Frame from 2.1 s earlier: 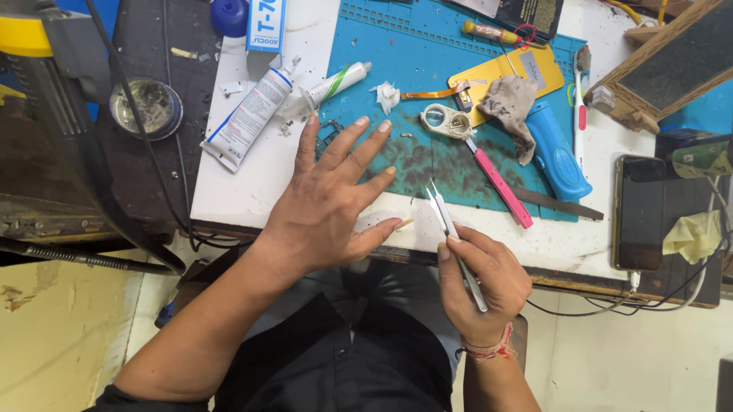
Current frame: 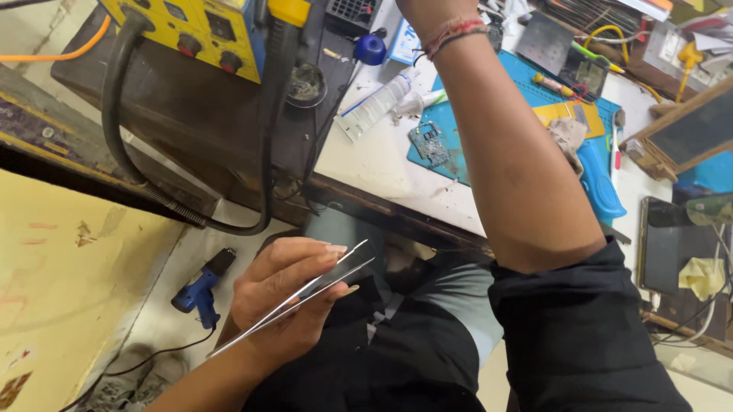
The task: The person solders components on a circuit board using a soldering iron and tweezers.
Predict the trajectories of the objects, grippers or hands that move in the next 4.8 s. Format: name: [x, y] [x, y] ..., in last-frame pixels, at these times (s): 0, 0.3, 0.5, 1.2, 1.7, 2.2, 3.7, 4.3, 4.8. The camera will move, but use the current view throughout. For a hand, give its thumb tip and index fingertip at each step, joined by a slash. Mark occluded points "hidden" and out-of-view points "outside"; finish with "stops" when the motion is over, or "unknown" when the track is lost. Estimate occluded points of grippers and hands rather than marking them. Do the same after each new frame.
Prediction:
metal tweezers: [295, 300] [303, 220] [428, 161] [450, 177] [437, 180] stops
black-handled soldering iron: hidden [656, 70] [689, 203] [538, 233] [524, 253] [497, 269] [495, 278] [492, 284] [494, 272]
left hand: [346, 284]/[337, 256] [370, 210]/[359, 181] [463, 169]/[464, 147] [469, 178]/[471, 160] [457, 184]/[463, 169] stops
right hand: [403, 0]/[414, 4] [639, 6]/[628, 2] [706, 208]/[691, 194] [555, 254]/[561, 246] [543, 273]/[551, 256] [504, 294]/[519, 268] [507, 306]/[517, 276] [514, 311]/[513, 286] [502, 302]/[511, 270]

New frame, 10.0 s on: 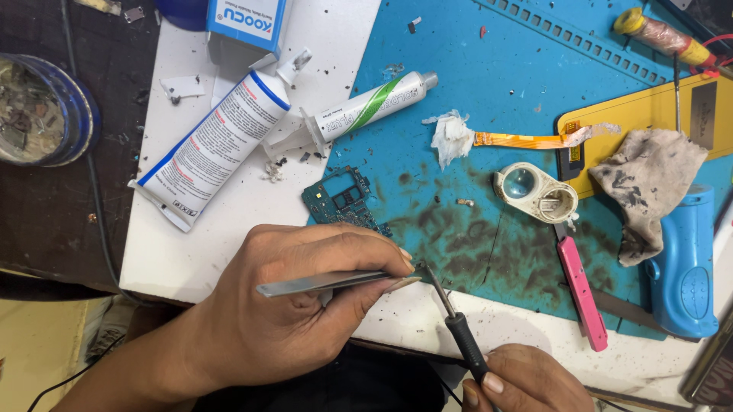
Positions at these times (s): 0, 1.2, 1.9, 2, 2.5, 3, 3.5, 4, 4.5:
right hand: [465, 379]/[489, 366] [467, 383]/[481, 367] [480, 387]/[484, 369] [482, 388]/[485, 370] [479, 386]/[484, 368] [461, 384]/[483, 367] [481, 388]/[487, 368] [483, 388]/[484, 370] [480, 393]/[486, 371]

